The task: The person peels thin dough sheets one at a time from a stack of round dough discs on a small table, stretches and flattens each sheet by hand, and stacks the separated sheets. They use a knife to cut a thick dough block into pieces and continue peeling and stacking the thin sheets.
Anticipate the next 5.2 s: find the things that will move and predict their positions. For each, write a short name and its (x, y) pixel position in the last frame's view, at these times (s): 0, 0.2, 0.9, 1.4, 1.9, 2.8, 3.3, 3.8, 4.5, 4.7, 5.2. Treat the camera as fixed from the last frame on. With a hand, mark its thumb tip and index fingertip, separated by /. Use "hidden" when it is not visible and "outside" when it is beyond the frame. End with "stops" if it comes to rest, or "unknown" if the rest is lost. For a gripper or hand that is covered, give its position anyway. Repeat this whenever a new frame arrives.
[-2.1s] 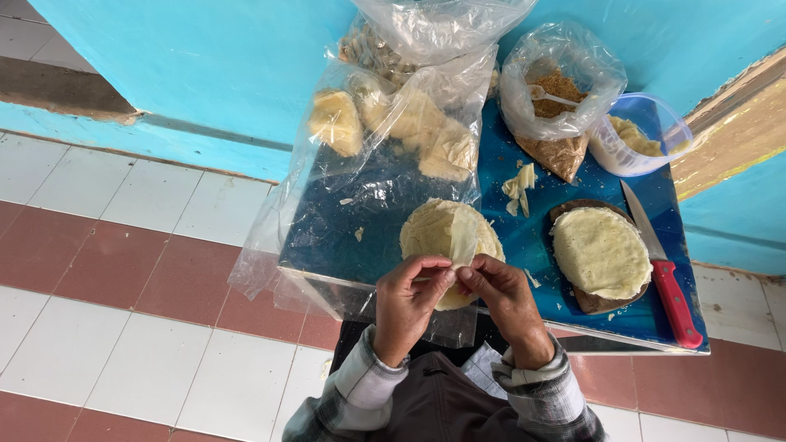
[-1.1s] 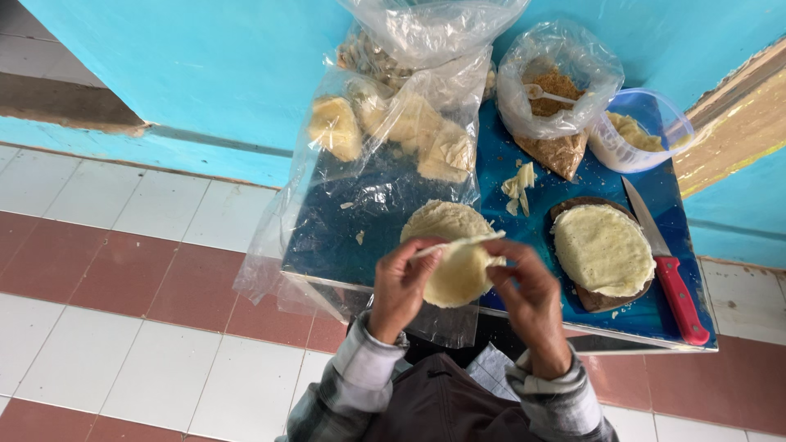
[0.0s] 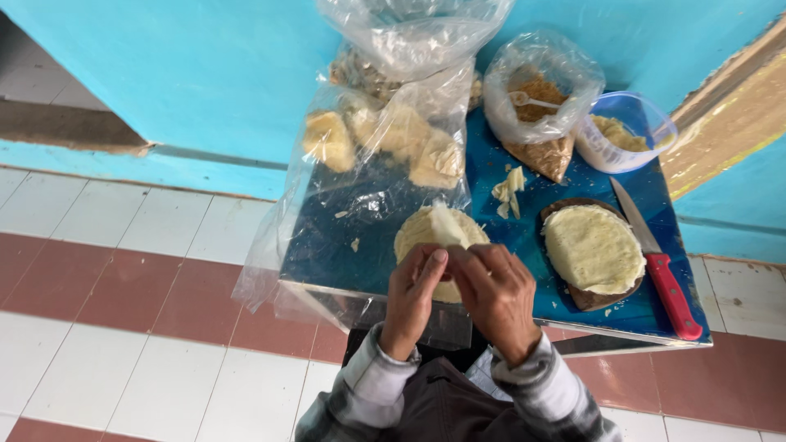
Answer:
thin round dough sheet: (448, 230) (440, 246) (455, 271) (465, 294) (475, 304) (490, 275) (484, 285) (493, 298) (481, 314) (482, 304) (468, 324)
left hand: (440, 256)/(450, 258) (426, 258)/(441, 264) (439, 280)/(428, 283) (448, 295)/(442, 297) (462, 272)/(465, 277) (472, 288)/(469, 282) (466, 277)/(458, 265) (477, 284)/(470, 278) (474, 291)/(466, 285) (461, 285)/(457, 278) (459, 283)/(463, 284)
right hand: (456, 265)/(457, 250) (451, 282)/(461, 258) (489, 269)/(491, 268) (493, 271)/(490, 268) (491, 278)/(491, 277) (514, 262)/(532, 246) (496, 287)/(507, 271) (514, 298)/(521, 282) (495, 295)/(498, 280) (506, 292)/(502, 274) (484, 287)/(467, 277)

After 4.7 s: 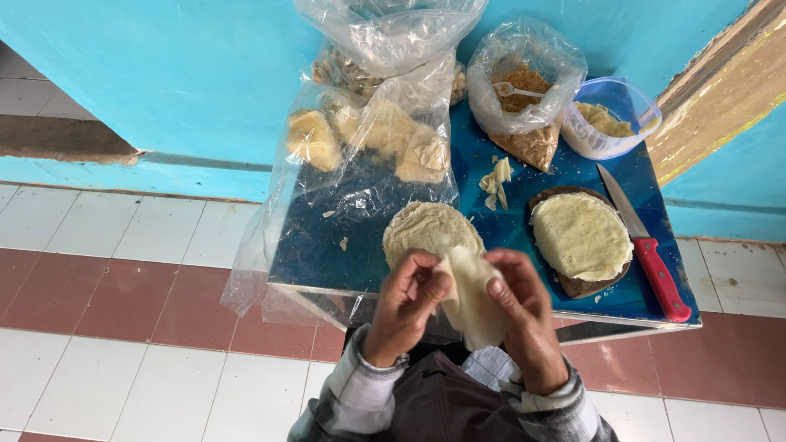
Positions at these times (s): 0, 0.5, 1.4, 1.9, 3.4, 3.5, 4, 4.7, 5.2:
thin round dough sheet: (469, 296) (456, 317) (431, 277) (427, 267) (382, 268) (384, 270) (464, 293) (547, 277) (593, 234)
thin round dough sheet: hidden hidden (504, 291) (524, 284) (585, 223) (585, 223) (592, 224) (592, 224) hidden
left hand: (447, 279)/(443, 272) (445, 277)/(449, 277) (398, 258)/(384, 262) (370, 249)/(361, 258) (363, 242)/(352, 246) (367, 245)/(356, 248) (466, 266)/(466, 256) (522, 253)/(515, 247) (577, 197)/(569, 194)
right hand: (492, 284)/(488, 266) (470, 279)/(454, 270) (537, 263)/(533, 259) (583, 256)/(574, 251) (563, 256)/(564, 243) (562, 261)/(565, 245) (555, 277)/(542, 236) (575, 262)/(568, 258) (615, 208)/(613, 210)

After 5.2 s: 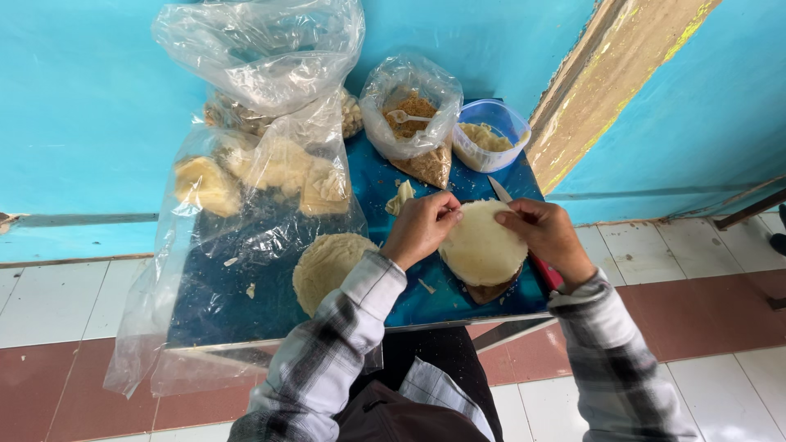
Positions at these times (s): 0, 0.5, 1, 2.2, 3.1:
thin round dough sheet: hidden hidden hidden (335, 273) (302, 260)
left hand: (463, 212)/(457, 210) (463, 209)/(461, 207) (428, 223)/(421, 205) (328, 327)/(330, 319) (264, 279)/(325, 258)
right hand: (499, 216)/(499, 218) (498, 218)/(504, 213) (500, 224)/(505, 203) (341, 252)/(346, 247) (341, 265)/(319, 263)

